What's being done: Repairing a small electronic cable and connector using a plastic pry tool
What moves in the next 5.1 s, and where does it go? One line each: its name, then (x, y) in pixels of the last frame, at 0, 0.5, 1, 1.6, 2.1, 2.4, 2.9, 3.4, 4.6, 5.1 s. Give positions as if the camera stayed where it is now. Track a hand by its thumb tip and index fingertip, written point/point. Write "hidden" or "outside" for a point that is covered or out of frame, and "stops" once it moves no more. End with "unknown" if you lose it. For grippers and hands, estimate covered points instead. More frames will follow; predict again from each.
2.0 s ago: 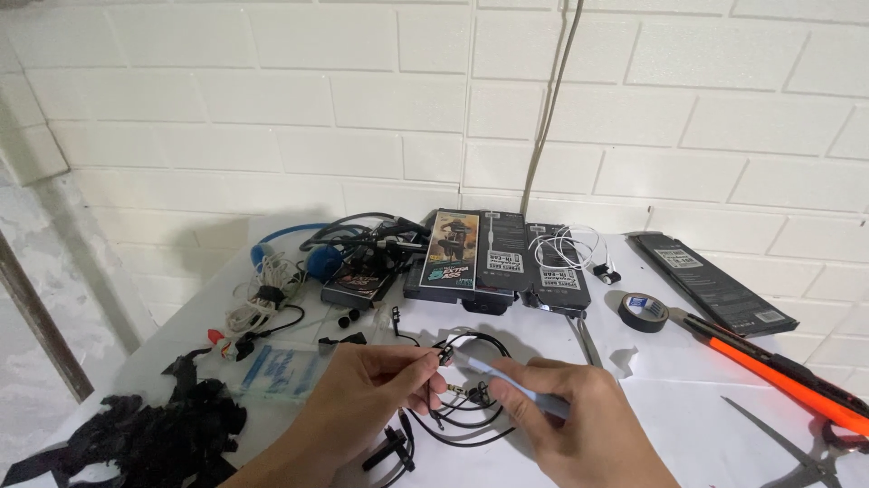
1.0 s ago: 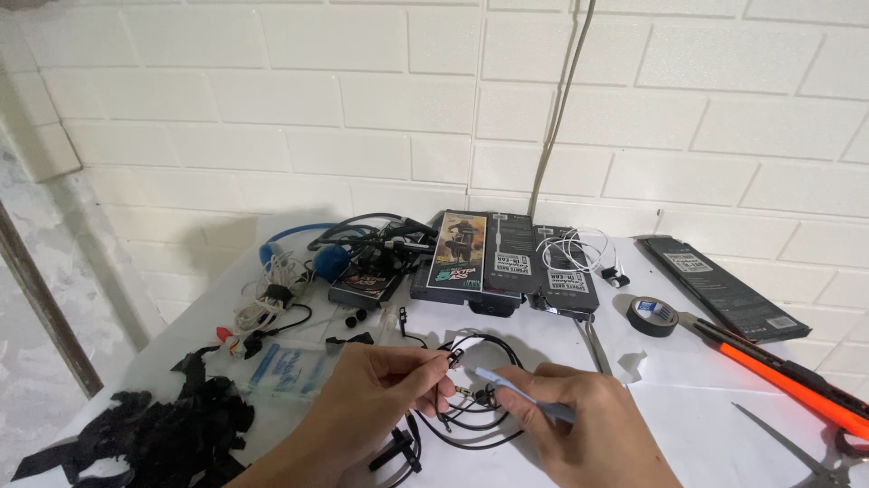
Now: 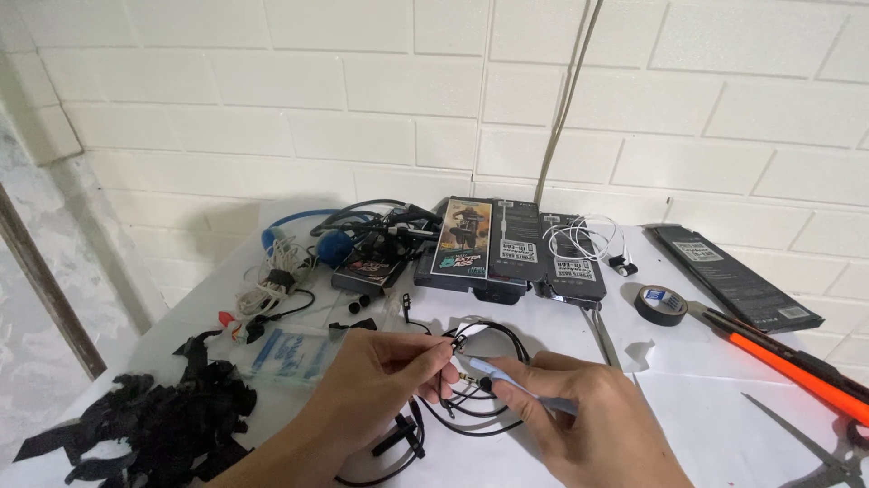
light blue plastic pry tool: (523, 388) (521, 391) (527, 378) (521, 389) (520, 388) (524, 389) (535, 373) (525, 384) stops
left hand: (450, 348)/(464, 371) (451, 352)/(468, 372) (453, 352)/(467, 365) (452, 357)/(469, 360) (452, 353)/(466, 355) (453, 352)/(468, 357) (450, 351)/(463, 351) (453, 356)/(464, 355) (452, 353)/(449, 342) (448, 353)/(444, 340)
right hand: (501, 387)/(487, 364) (500, 389)/(488, 367) (505, 384)/(484, 350) (499, 389)/(488, 385) (496, 387)/(480, 376) (497, 387)/(478, 378) (506, 375)/(493, 372) (499, 379)/(498, 405) (498, 383)/(481, 373) (499, 382)/(479, 363)

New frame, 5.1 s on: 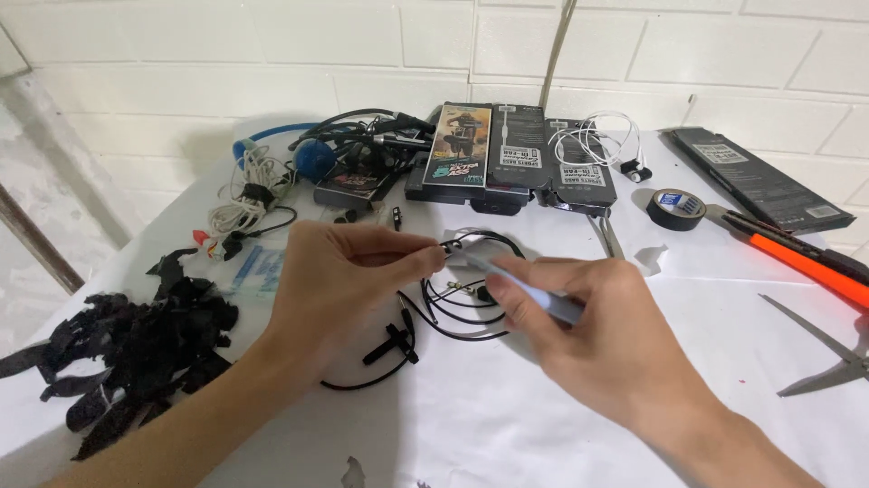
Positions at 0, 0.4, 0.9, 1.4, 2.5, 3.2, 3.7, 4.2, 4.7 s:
left hand: (442, 257)/(438, 245) (443, 260)/(439, 247) (445, 259)/(442, 248) (442, 263)/(438, 254) (441, 259)/(451, 255) (440, 249)/(452, 250) (449, 267)/(455, 260) (456, 266)/(473, 273) (448, 253)/(463, 264)
right hand: (498, 285)/(477, 269) (501, 285)/(483, 274) (502, 285)/(484, 279) (499, 284)/(478, 273) (502, 292)/(495, 282) (502, 290)/(494, 289) (498, 293)/(484, 279) (503, 277)/(490, 255) (502, 292)/(492, 274)

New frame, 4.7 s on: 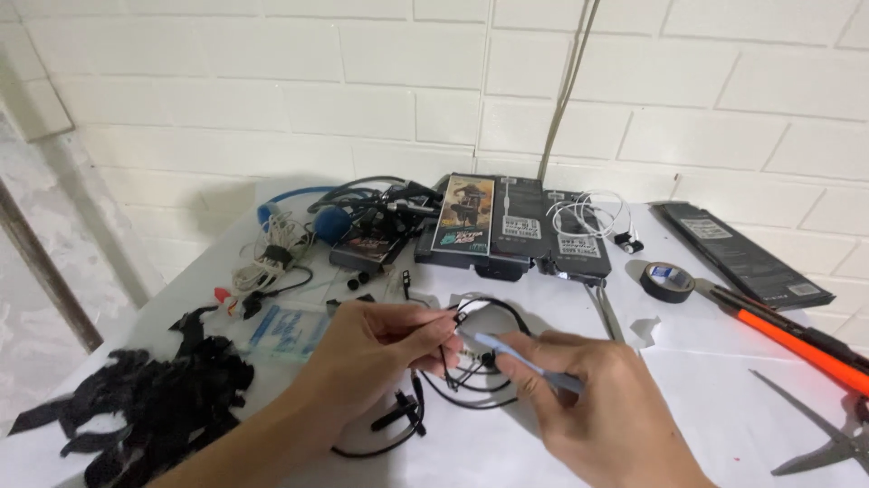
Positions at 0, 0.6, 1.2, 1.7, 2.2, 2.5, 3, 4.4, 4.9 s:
light blue plastic pry tool: (524, 362) (529, 352) (526, 360) (532, 348) (578, 316) (583, 306) (564, 317) (535, 362) (537, 362)
coiled black earphone cable: (475, 352) (482, 352) (482, 353) (476, 355) (488, 356) (481, 342) (494, 341) (478, 351) (476, 352)
left hand: (455, 322)/(469, 332) (455, 325)/(468, 330) (448, 317)/(462, 316) (462, 338)/(472, 325) (446, 322)/(456, 304) (385, 255)/(391, 227) (485, 385)/(516, 362) (449, 330)/(465, 313) (445, 331)/(468, 314)
right hand: (505, 362)/(496, 342) (506, 359)/(499, 333) (504, 359)/(487, 339) (511, 348)/(505, 343) (557, 310)/(551, 322) (559, 320)/(559, 323) (551, 318)/(546, 328) (513, 366)/(494, 335) (514, 364)/(495, 334)

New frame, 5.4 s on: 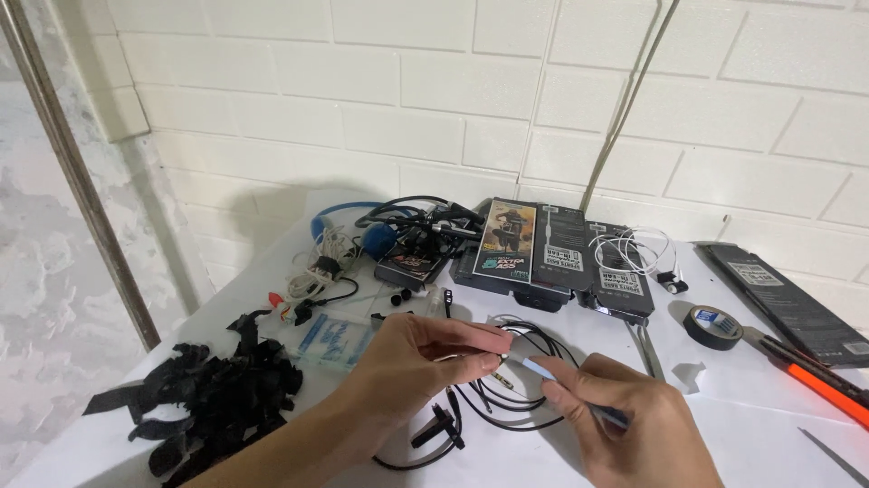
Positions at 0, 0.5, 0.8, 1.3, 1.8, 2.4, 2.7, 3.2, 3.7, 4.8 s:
light blue plastic pry tool: (570, 389) (595, 358) (568, 391) (575, 386) (566, 398) (568, 397) (570, 405) (575, 401) (569, 397) (562, 403)
small black connector sleeve: (429, 432) (441, 395) (448, 373) (484, 338) (510, 367) (501, 380) (513, 389) (521, 379) (517, 379) (513, 383)
left hand: (495, 367)/(509, 342) (448, 428)/(428, 424) (446, 389)/(440, 394) (472, 343)/(484, 339) (492, 366)/(506, 361) (490, 373)/(498, 376) (477, 365)/(507, 376) (494, 375)/(514, 383) (501, 377)/(482, 402) (509, 389)/(493, 405)
right hand: (545, 395)/(528, 356) (581, 357)/(578, 347) (543, 391)/(527, 374) (549, 387)/(534, 360) (540, 401)/(522, 369) (536, 408)/(522, 368) (537, 406)/(522, 377) (543, 403)/(528, 384) (543, 402)/(529, 374) (531, 409)/(519, 380)

